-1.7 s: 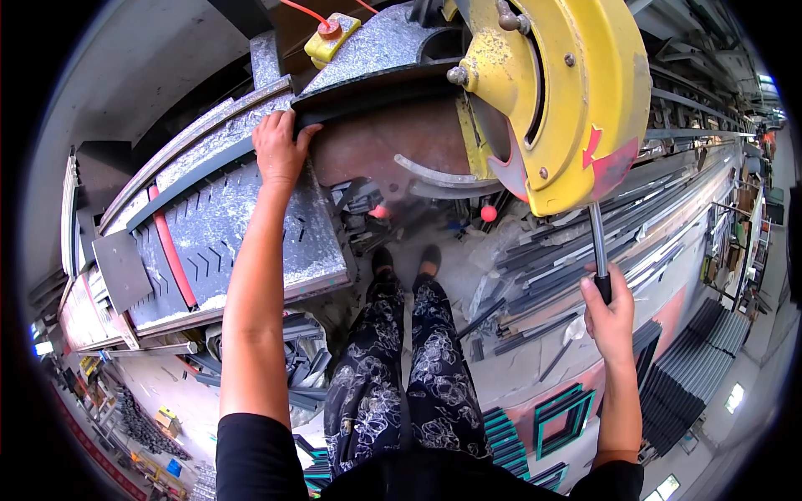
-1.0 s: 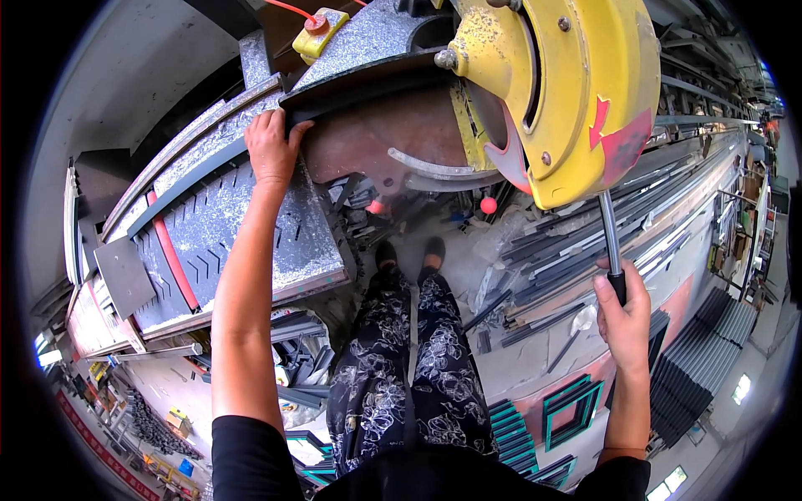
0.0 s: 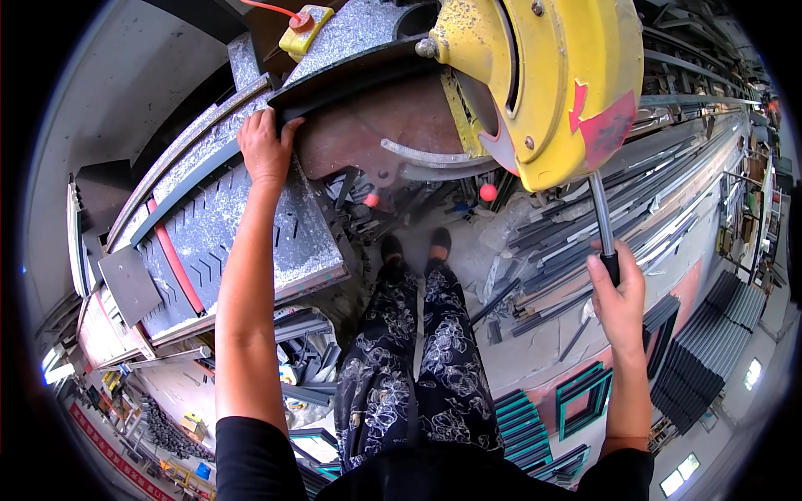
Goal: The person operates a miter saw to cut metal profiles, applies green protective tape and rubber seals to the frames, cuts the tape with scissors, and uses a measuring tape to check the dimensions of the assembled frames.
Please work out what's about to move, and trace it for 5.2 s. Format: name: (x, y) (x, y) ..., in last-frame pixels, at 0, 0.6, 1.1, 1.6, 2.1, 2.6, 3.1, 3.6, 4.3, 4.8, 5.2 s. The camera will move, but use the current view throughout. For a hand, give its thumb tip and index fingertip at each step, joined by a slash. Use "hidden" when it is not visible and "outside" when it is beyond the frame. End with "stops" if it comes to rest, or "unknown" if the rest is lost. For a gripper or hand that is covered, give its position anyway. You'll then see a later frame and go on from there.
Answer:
yellow miter saw head: (549, 75) (543, 71) (554, 67) (523, 60) hidden hidden hidden hidden hidden hidden hidden
long dark metal profile: hidden (261, 131) (260, 128) (254, 130) (284, 278) outside outside outside outside (401, 498) (399, 492)
right hand: (591, 258)/(594, 250) (582, 256)/(585, 250) (599, 263)/(600, 256) (569, 246)/(573, 248) unknown

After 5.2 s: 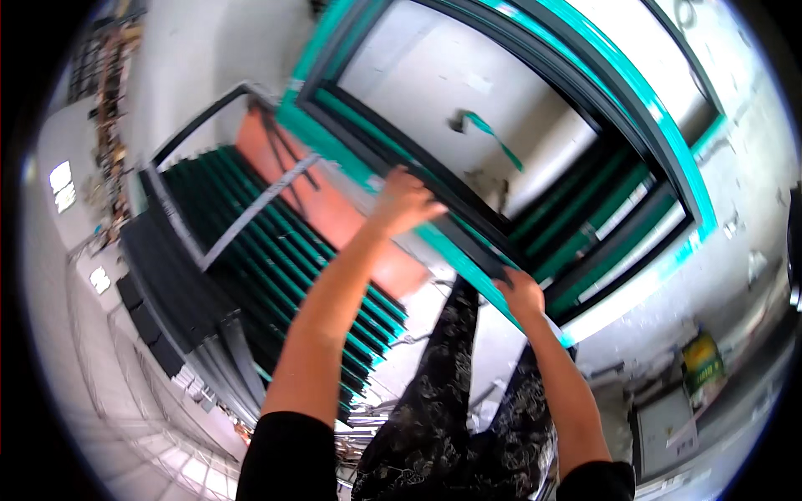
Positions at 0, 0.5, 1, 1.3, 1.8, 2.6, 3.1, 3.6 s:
long dark metal profile: (411, 194) (456, 220) (434, 212) (425, 208) (423, 208) (445, 241) stops
left hand: (438, 211)/(423, 201) (414, 187)/(406, 179) (376, 158)/(347, 179) (378, 161)/(358, 182) (415, 208)/(390, 211) (546, 371)/(546, 362) (583, 363)/(573, 360) (779, 258)/(770, 248)
right hand: (495, 283)/(505, 269) (482, 277)/(491, 268) (488, 279)/(488, 272) (490, 285)/(498, 279) (486, 294)/(492, 285) (654, 398)/(653, 397) (706, 346)/(704, 339) (793, 266)/(791, 264)

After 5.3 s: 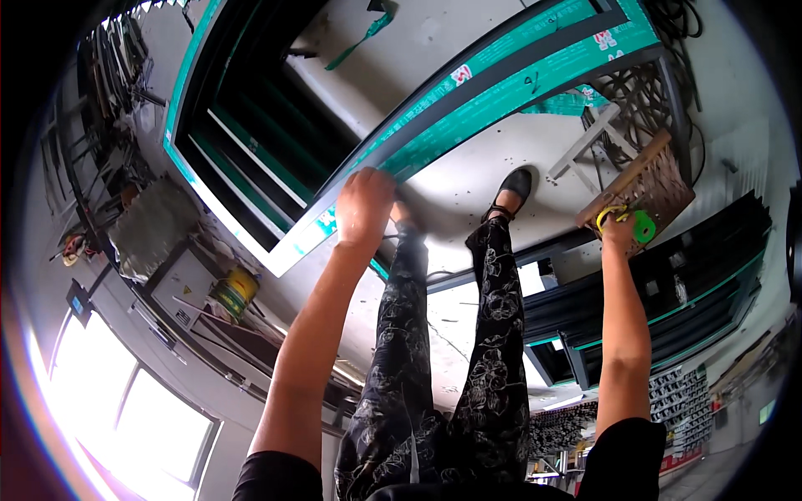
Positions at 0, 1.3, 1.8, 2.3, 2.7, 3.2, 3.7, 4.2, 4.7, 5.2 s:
yellow-handled scissors: (614, 217) (463, 220) (472, 212) (477, 208) (481, 208) (468, 182) (484, 204) (479, 208) (475, 207) (467, 198)
left hand: (389, 192)/(387, 190) (393, 176)/(386, 165) (403, 158)/(385, 133) (406, 160)/(388, 135) (407, 159)/(390, 136) (391, 154)/(387, 133) (428, 162)/(415, 148) (427, 161)/(419, 148) (410, 164)/(407, 153) (410, 171)/(404, 157)
right hand: (610, 213)/(626, 212) (475, 222)/(447, 209) (488, 210)/(454, 204) (489, 208)/(462, 205) (494, 203)/(466, 203) (477, 177)/(453, 183) (489, 201)/(472, 200) (483, 206)/(466, 207) (481, 205)/(463, 209) (475, 193)/(449, 202)

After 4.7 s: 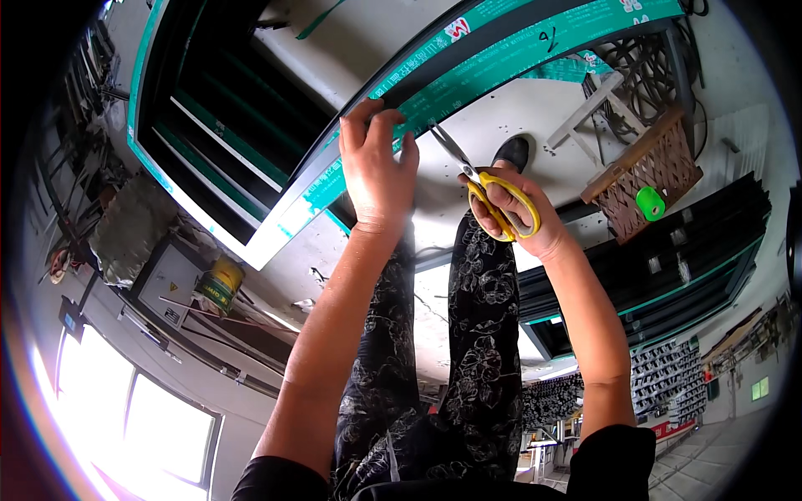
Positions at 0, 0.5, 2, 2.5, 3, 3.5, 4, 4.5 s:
yellow-handled scissors: (482, 185) (473, 174) (406, 72) (398, 236) (352, 219) (483, 254) (626, 195) (618, 198)
bright green tape roll: (650, 203) (650, 203) (650, 203) (650, 203) (650, 203) (650, 203) (650, 203) (635, 195)
strip of green protective film: (420, 113) (408, 120) hidden (288, 229) (310, 236) (364, 310) (433, 248) (418, 166)
left hand: (401, 135)/(398, 121) (401, 143)/(394, 126) (391, 131)/(381, 138) (244, 268)/(252, 266) (266, 283)/(272, 276) (343, 310)/(349, 313) (439, 269)/(444, 258) (461, 237)/(457, 221)
right hand: (491, 184)/(466, 186) (484, 169)/(450, 178) (424, 89)/(426, 47) (400, 233)/(390, 206) (372, 215)/(349, 213) (478, 262)/(486, 234) (620, 197)/(629, 195) (631, 188)/(631, 196)

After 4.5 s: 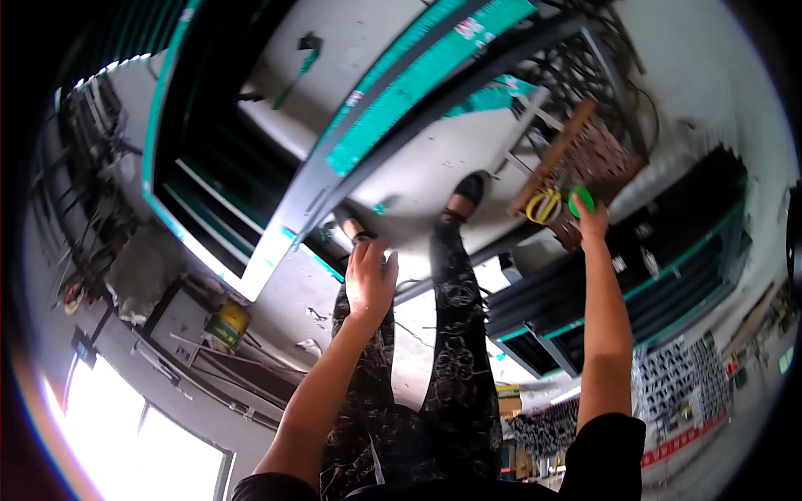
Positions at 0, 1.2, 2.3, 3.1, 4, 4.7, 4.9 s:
green-taped window frame: hidden (398, 190) (389, 239) (399, 282) (398, 258) (395, 251) (396, 251)
bright green tape roll: (581, 200) (459, 219) (389, 253) (386, 315) (403, 292) (376, 294) (384, 308)
left hand: (391, 256)/(386, 242) (375, 237)/(350, 209) (383, 266)/(363, 245) (376, 318)/(359, 292) (366, 270)/(367, 261) (367, 281)/(368, 276) (360, 274)/(361, 271)
right hand: (574, 194)/(582, 203) (466, 217)/(470, 206) (388, 255)/(400, 245) (389, 315)/(397, 304) (397, 298)/(416, 276) (369, 303)/(387, 282) (387, 304)/(388, 302)

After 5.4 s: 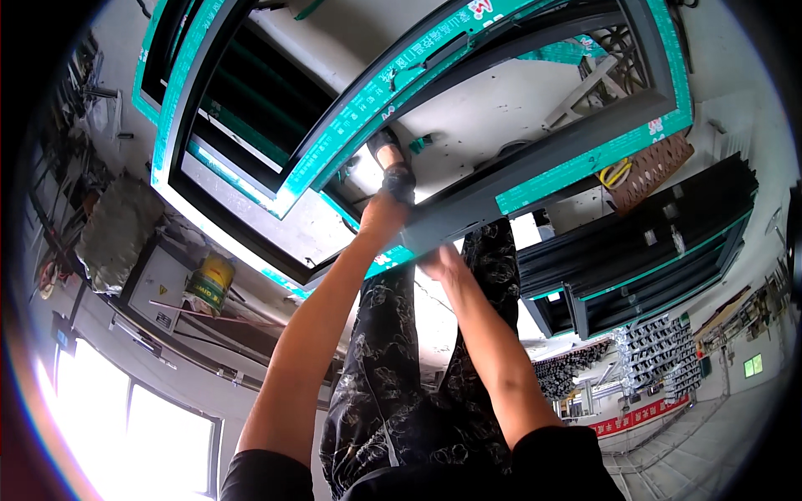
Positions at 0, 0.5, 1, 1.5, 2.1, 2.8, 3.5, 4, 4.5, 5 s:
bright green tape roll: (424, 228) (401, 193) (401, 195) (374, 206) (411, 260) (432, 274) (404, 186) (414, 179) (401, 177) (357, 192)
left hand: (401, 207)/(391, 207) (399, 212)/(384, 182) (421, 210)/(396, 175) (393, 209)/(384, 193) (421, 272)/(406, 237) (406, 212)/(405, 217) (380, 179)/(379, 181) (392, 202)/(388, 203) (377, 192)/(378, 172) (370, 204)/(365, 179)
right hand: (436, 213)/(418, 218) (409, 187)/(400, 203) (433, 239)/(425, 234) (416, 249)/(423, 236) (416, 247)/(414, 235) (442, 258)/(433, 260) (423, 174)/(410, 182) (424, 172)/(410, 177) (414, 158)/(403, 160) (418, 168)/(392, 181)

